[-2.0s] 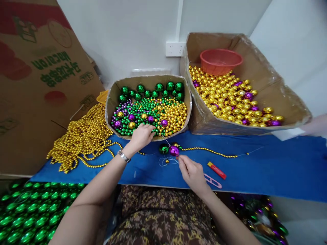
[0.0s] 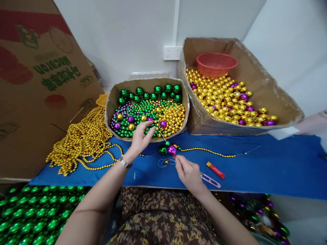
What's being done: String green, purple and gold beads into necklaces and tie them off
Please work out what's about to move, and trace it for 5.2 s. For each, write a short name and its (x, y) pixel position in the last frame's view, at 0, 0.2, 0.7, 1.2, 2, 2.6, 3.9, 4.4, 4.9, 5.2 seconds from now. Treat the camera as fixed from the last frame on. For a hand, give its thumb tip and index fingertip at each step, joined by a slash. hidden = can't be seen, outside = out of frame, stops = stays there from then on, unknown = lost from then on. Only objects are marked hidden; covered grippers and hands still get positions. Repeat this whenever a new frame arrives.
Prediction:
long beading needle: (166, 140) (165, 141) (161, 143) (163, 147) (164, 151) (166, 153) (170, 149) (167, 150) stops
small green bead: (168, 143) (167, 143) (164, 146) (162, 145) (163, 150) (165, 152) (169, 147) (166, 149) stops
large gold bead: (144, 118) (145, 121) (150, 129) (157, 138) (155, 142) (157, 144) (164, 140) (161, 141) (159, 142) (159, 145)
small purple bead: hidden hidden hidden hidden hidden hidden hidden (144, 119) (151, 133) (152, 134)
left hand: (154, 127)/(154, 122) (146, 119)/(147, 114) (148, 128)/(149, 124) (156, 138)/(154, 131) (156, 145)/(150, 135) (159, 150)/(152, 136) (135, 124)/(137, 125) (143, 122)/(144, 120) (151, 132)/(152, 130) (152, 134)/(152, 130)
right hand: (177, 159)/(173, 160) (178, 159)/(174, 159) (175, 160)/(171, 161) (174, 159)/(170, 160) (175, 162)/(172, 159) (175, 161)/(172, 160) (177, 160)/(177, 153) (176, 161)/(176, 154) stops

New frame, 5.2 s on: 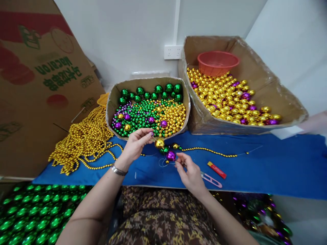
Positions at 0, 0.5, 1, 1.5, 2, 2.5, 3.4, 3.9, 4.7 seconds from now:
long beading needle: (167, 151) (167, 151) (167, 152) (173, 161) (180, 145) (201, 161) (294, 119) (241, 129) (207, 130)
large purple bead: (171, 156) (171, 156) (172, 157) (177, 168) (174, 167) hidden hidden (162, 166) (162, 166)
small green bead: (166, 150) (166, 150) (166, 150) hidden hidden hidden hidden (168, 167) (168, 167)
large gold bead: (159, 144) (160, 143) (160, 145) (174, 162) (177, 162) (186, 167) (173, 164) stops
small purple bead: (153, 134) (153, 136) (154, 136) (169, 159) (179, 163) (189, 168) (181, 162) stops
left hand: (152, 134)/(153, 130) (152, 135)/(154, 131) (155, 137)/(154, 133) (170, 154)/(171, 154) (174, 149)/(176, 142) (188, 170)/(192, 167) (173, 156)/(174, 149) (156, 124)/(155, 118) (160, 98)/(157, 94)
right hand: (178, 162)/(176, 154) (178, 162)/(176, 155) (179, 163)/(177, 155) (185, 168)/(179, 159) (179, 155)/(174, 155) (214, 150)/(204, 147) (257, 145)/(246, 141) (231, 150)/(222, 145) (211, 144)/(204, 141)

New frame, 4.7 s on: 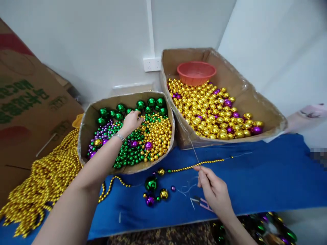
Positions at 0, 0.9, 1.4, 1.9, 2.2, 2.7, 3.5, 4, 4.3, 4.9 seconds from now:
long beading needle: (195, 154) (168, 167) (162, 179) (160, 182) (163, 184) (166, 188) (164, 175) (160, 176) stops
extra-large green bead: (141, 105) (144, 131) (143, 158) (139, 164) (147, 174) (152, 188) (171, 187) (167, 189) stops
left hand: (143, 117)/(140, 112) (141, 125)/(143, 127) (137, 152)/(141, 152) (134, 159)/(137, 156) (146, 172)/(147, 159) (152, 188)/(150, 169) (138, 157)/(140, 154) (142, 159)/(144, 155) (141, 159)/(144, 155) (143, 152)/(145, 149)
right hand: (201, 173)/(193, 168) (177, 183)/(170, 177) (176, 201)/(168, 194) (174, 204)/(167, 198) (172, 202)/(166, 196) (175, 202)/(168, 196) (180, 200)/(175, 200) (177, 200)/(173, 200) stops

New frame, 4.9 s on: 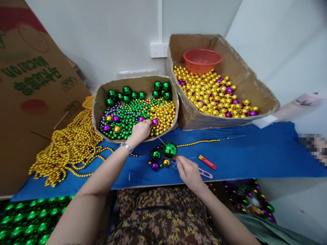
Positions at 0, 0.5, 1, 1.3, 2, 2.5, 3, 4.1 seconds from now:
long beading needle: (164, 144) (163, 144) (164, 144) (174, 155) (175, 138) (178, 136) (165, 145) (167, 145)
extra-large green bead: (170, 150) (169, 150) (169, 151) (174, 155) (184, 160) stops
small gold bead: hidden (154, 131) (156, 134) (169, 148) hidden hidden hidden hidden
large purple bead: (155, 122) (155, 122) (155, 122) (155, 122) (155, 122) (155, 122) (153, 129) (158, 136)
left hand: (149, 127)/(151, 125) (154, 130)/(155, 130) (156, 132)/(156, 133) (169, 147)/(169, 147) (170, 129)/(171, 132) (158, 124)/(158, 119) (153, 124)/(152, 123) (159, 134)/(157, 131)
right hand: (178, 160)/(174, 162) (176, 161)/(173, 163) (176, 161)/(173, 163) (180, 160)/(179, 161) (181, 145)/(176, 145) (185, 146)/(179, 144) (175, 155)/(171, 155) (175, 155)/(171, 154)

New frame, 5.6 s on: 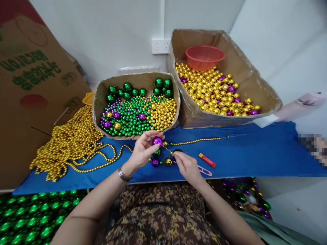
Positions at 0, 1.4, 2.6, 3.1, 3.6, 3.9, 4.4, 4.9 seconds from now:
long beading needle: (167, 149) (166, 151) (166, 152) (159, 145) (162, 143) (161, 142) (161, 143) (166, 138)
large purple bead: (157, 142) (157, 143) (156, 144) (164, 149) (168, 150) (167, 148) (167, 149) (173, 146)
small green bead: hidden hidden hidden hidden hidden (150, 131) (154, 136) (168, 141)
left hand: (159, 144)/(157, 133) (159, 147)/(157, 134) (158, 146)/(157, 134) (156, 144)/(157, 133) (136, 126)/(138, 125) (148, 130)/(150, 128) (154, 136)/(154, 132) (131, 106)/(132, 106)

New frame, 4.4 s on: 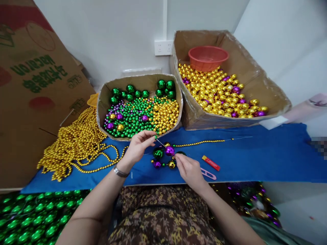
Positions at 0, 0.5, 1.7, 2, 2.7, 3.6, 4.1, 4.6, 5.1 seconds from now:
long beading needle: (163, 145) (168, 140) (168, 134) (165, 138) (179, 133) (170, 143) (171, 146) stops
large purple bead: (170, 151) (176, 149) (176, 143) (172, 147) (185, 141) (175, 147) (175, 150) stops
small green bead: (156, 137) (170, 143) (171, 137) (166, 141) (180, 135) (169, 142) (170, 145) stops
large gold bead: hidden hidden (158, 120) (157, 125) (158, 128) (162, 136) (161, 138) stops
left hand: (156, 138)/(156, 134) (133, 108)/(134, 108) (157, 119)/(158, 115) (155, 124)/(157, 120) (157, 125)/(157, 122) (163, 137)/(161, 130) (164, 142)/(160, 133) stops
right hand: (177, 158)/(172, 157) (182, 156)/(178, 156) (182, 151)/(178, 150) (179, 153)/(175, 153) (191, 151)/(186, 151) (181, 154)/(178, 153) stops

